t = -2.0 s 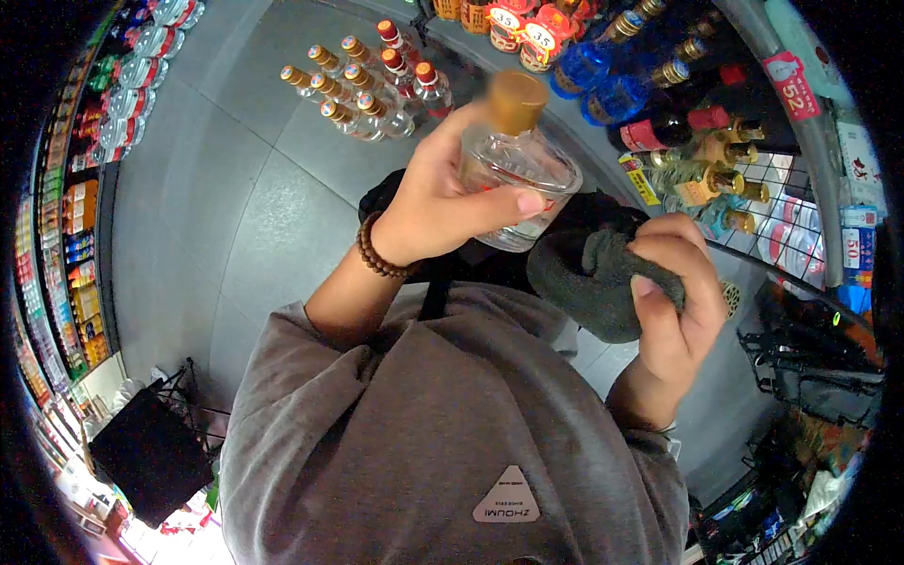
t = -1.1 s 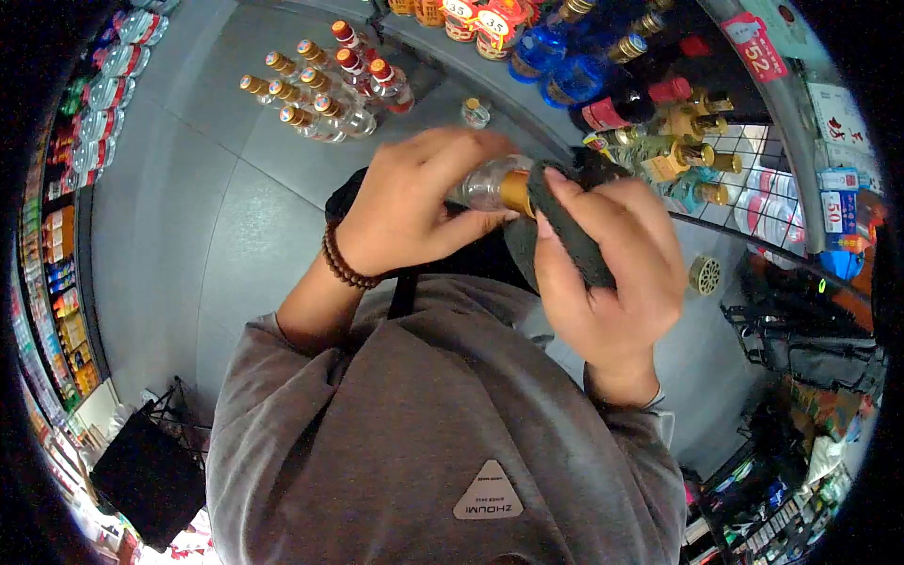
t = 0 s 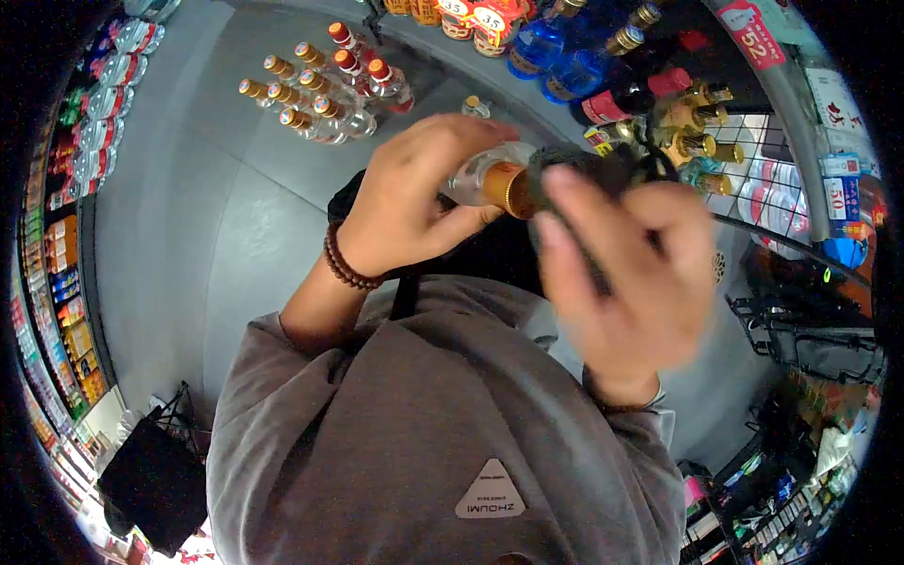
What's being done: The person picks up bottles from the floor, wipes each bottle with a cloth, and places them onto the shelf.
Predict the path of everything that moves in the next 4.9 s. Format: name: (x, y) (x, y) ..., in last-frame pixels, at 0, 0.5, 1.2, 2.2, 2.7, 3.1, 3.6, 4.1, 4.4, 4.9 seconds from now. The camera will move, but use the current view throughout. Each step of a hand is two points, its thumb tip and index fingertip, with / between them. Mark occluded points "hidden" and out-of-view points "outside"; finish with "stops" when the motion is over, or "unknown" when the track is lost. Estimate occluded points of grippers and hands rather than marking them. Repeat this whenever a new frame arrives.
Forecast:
small flat clear liquor bottle with gold cap: (492, 177) (453, 164) (457, 132) hidden hidden hidden hidden hidden hidden hidden
dark gray and green cleaning cloth: (582, 198) (545, 238) (557, 247) (495, 166) (504, 181) (505, 188) (514, 190) (512, 193) (520, 196) (532, 202)
left hand: (497, 202)/(496, 140) (479, 199)/(463, 120) (484, 200)/(466, 102) unknown
right hand: (556, 227)/(567, 180) (550, 222)/(558, 203) (579, 212)/(586, 203) (510, 116)/(521, 104) (531, 133)/(538, 124) (524, 144)/(533, 130) (528, 150)/(536, 138) (523, 152)/(534, 143) unknown

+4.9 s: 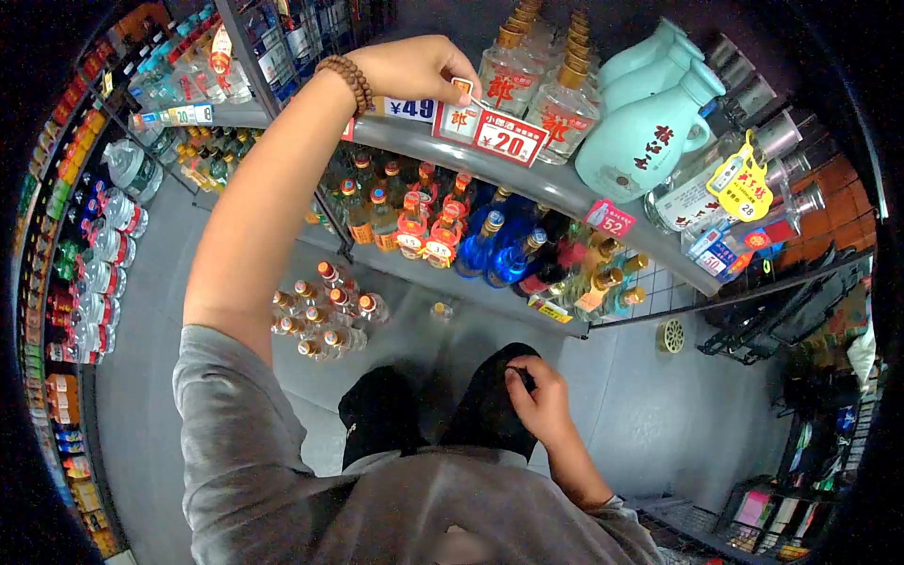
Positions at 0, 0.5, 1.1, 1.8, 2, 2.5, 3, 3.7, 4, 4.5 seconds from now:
small flat clear liquor bottle with gold cap: (442, 311) (442, 311) (442, 311) (442, 311) (442, 310) (462, 345) (471, 352) (416, 329) (462, 49) (496, 35)
dark gray and green cleaning cloth: (506, 395) (505, 398) (503, 394) (497, 392) (512, 393) (533, 384) (529, 368) (500, 383) (496, 391) (513, 403)
left hand: (471, 103)/(469, 99) (403, 98)/(421, 94) (400, 94)/(402, 59) (454, 322)/(427, 300) (457, 314)/(434, 302) (484, 357)/(456, 319) (488, 375)/(451, 331) (406, 340)/(383, 280) (483, 42)/outside (509, 29)/outside
right hand: (512, 373)/(515, 366) (512, 375)/(515, 366) (512, 374)/(514, 367) (519, 372)/(521, 368) (532, 376)/(534, 371) (578, 351)/(585, 335) (566, 358)/(576, 340) (528, 357)/(524, 351) (517, 369)/(512, 365) (536, 377)/(532, 374)

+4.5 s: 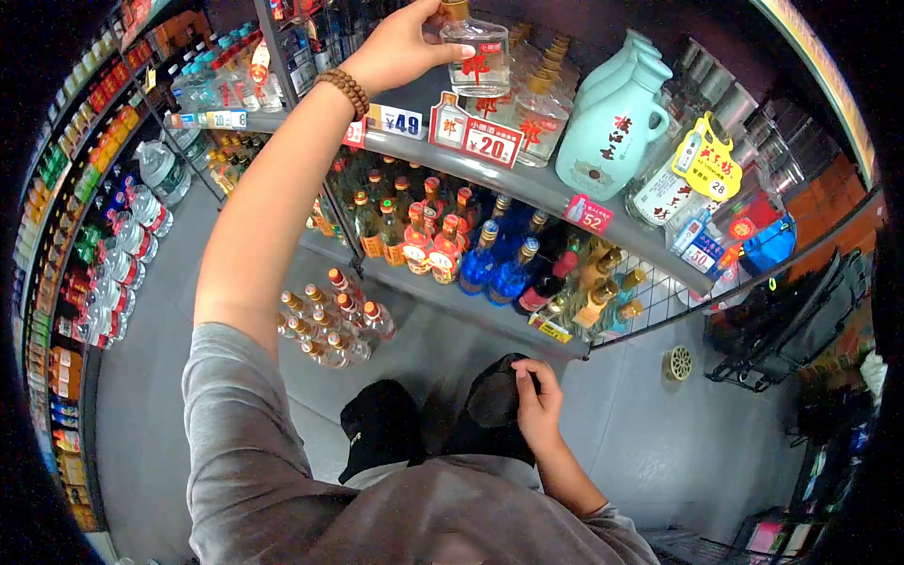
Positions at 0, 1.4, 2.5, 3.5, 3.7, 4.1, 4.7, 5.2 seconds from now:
small flat clear liquor bottle with gold cap: (475, 54) (486, 102) (480, 103) (480, 102) (481, 103) (476, 94) stops
dark gray and green cleaning cloth: (497, 395) (499, 392) (476, 386) (483, 386) (482, 387) (488, 377) (416, 308) (433, 358)
left hand: (477, 46)/(454, 6) (483, 103)/(471, 73) (477, 95)/(474, 74) (471, 90)/(468, 68) (471, 92)/(465, 70) (412, 81)/(418, 72) (424, 324)/(425, 286) (436, 373)/(441, 335)
right hand: (521, 371)/(517, 367) (523, 370)/(519, 366) (502, 367)/(498, 364) (507, 368)/(502, 364) (508, 368)/(502, 364) (511, 356)/(509, 351) (469, 133)/(469, 95) (471, 77)/(473, 61)

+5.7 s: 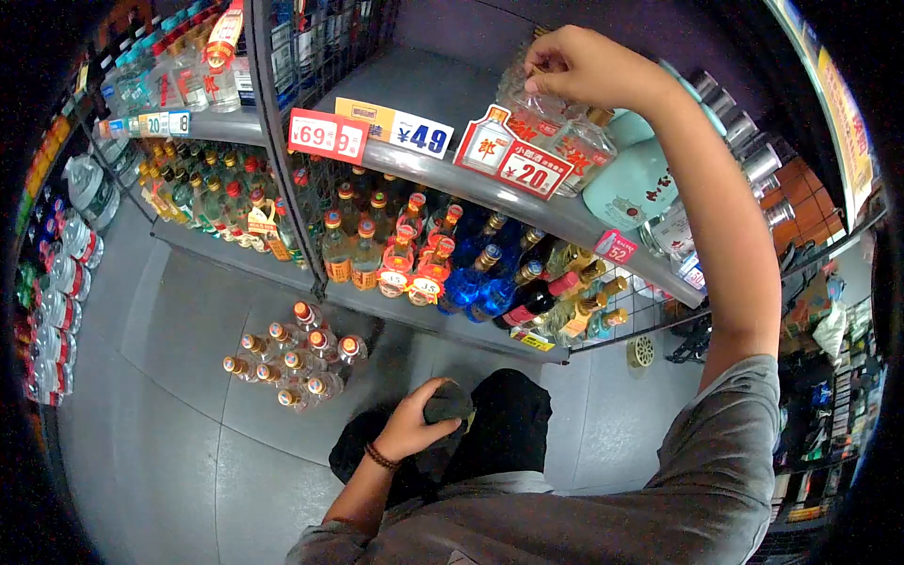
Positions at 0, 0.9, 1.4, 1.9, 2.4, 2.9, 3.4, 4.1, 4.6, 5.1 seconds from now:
dark gray and green cleaning cloth: (449, 407) (443, 424) (473, 441) (501, 464) (376, 531) (234, 501) (174, 394) (237, 405) (234, 398) (234, 398)
left hand: (457, 423)/(452, 383) (455, 438)/(446, 398) (479, 451)/(471, 418) (500, 466)/(489, 432) (341, 521)/(311, 492) (184, 497)/(177, 475) (154, 371)/(152, 359) (246, 402)/(235, 390) (235, 409)/(227, 395) (210, 423)/(215, 418)
right hand: (529, 86)/(535, 75) (657, 203)/(652, 172) outside/(630, 563) outside (493, 411)/(489, 402) (474, 374)/(468, 368) (367, 370)/(363, 360) (375, 425)/(373, 409) (372, 439)/(373, 422) (361, 419)/(367, 402)

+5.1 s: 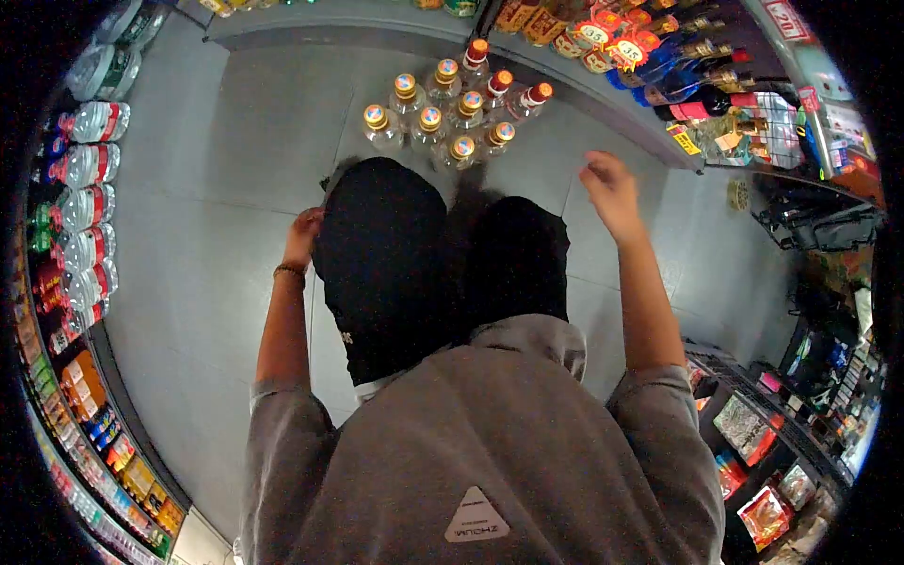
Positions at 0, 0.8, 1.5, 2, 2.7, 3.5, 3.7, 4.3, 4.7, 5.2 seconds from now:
dark gray and green cleaning cloth: (339, 174) (339, 174) (339, 174) (339, 174) (339, 174) (320, 207) (294, 200) (419, 263) (526, 279) (483, 313)
tall clear bottle with red cap and red flowers: (525, 105) (527, 107) (633, 169) (566, 239) (218, 373) (228, 349) (227, 317) (350, 273) (456, 309) (478, 342)
left hand: (316, 217)/(321, 209) (329, 160)/(321, 135) (613, 251)/(587, 158) (489, 349)/(590, 251) (224, 426)/(224, 326) (237, 396)/(254, 309) (241, 374)/(258, 275) (372, 376)/(369, 236) (417, 418)/(479, 278) (407, 411)/(505, 327)
right hand: (579, 171)/(584, 152) (523, 103)/(532, 96) (659, 148)/(641, 78) (688, 242)/(486, 177) (386, 214)/(381, 201) (308, 200)/(319, 198) (314, 242)/(330, 212) (393, 304)/(373, 285) (517, 315)/(515, 286) (511, 308)/(498, 280)

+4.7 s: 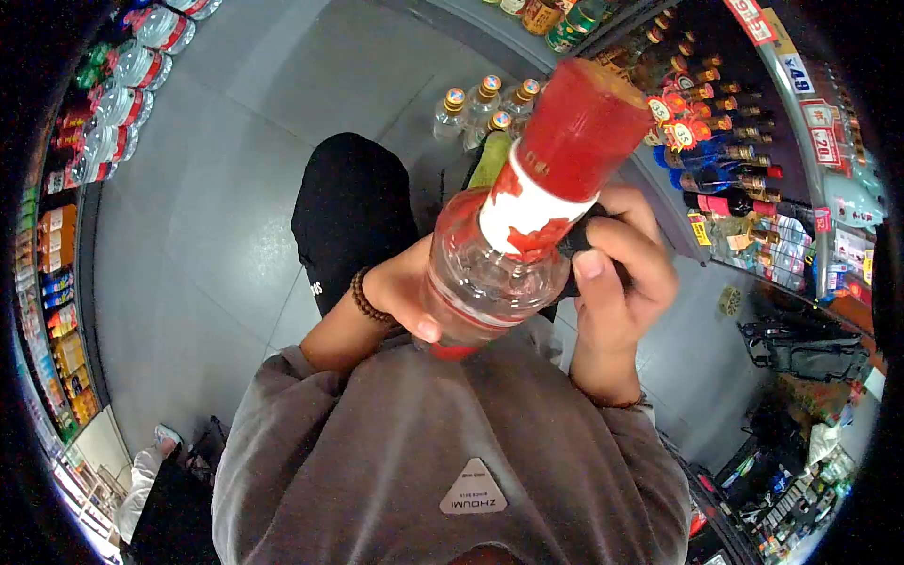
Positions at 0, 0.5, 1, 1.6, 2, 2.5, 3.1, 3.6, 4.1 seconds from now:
dark gray and green cleaning cloth: (572, 240) (517, 265) (472, 285) (491, 260) (576, 299) (585, 291) (599, 258) (587, 267) (615, 302)
tall clear bottle with red cap and red flowers: (506, 247) (504, 292) (517, 360) (521, 345) (517, 251) (515, 219) (523, 218) (424, 235) (478, 184)
left hand: (436, 331)/(523, 238) (419, 331)/(521, 297) (458, 347)/(531, 354) (453, 352)/(534, 345) (481, 334)/(521, 239) (519, 297)/(504, 206) (525, 290)/(497, 211) (354, 294)/(501, 273) (382, 210)/(538, 194)
right hand: (571, 248)/(577, 225) (547, 265)/(545, 239) (561, 322)/(541, 344) (536, 238)/(505, 215) (615, 231)/(603, 226) (613, 282)/(644, 242) (591, 219)/(599, 212) (644, 236)/(628, 205) (666, 270)/(662, 245)

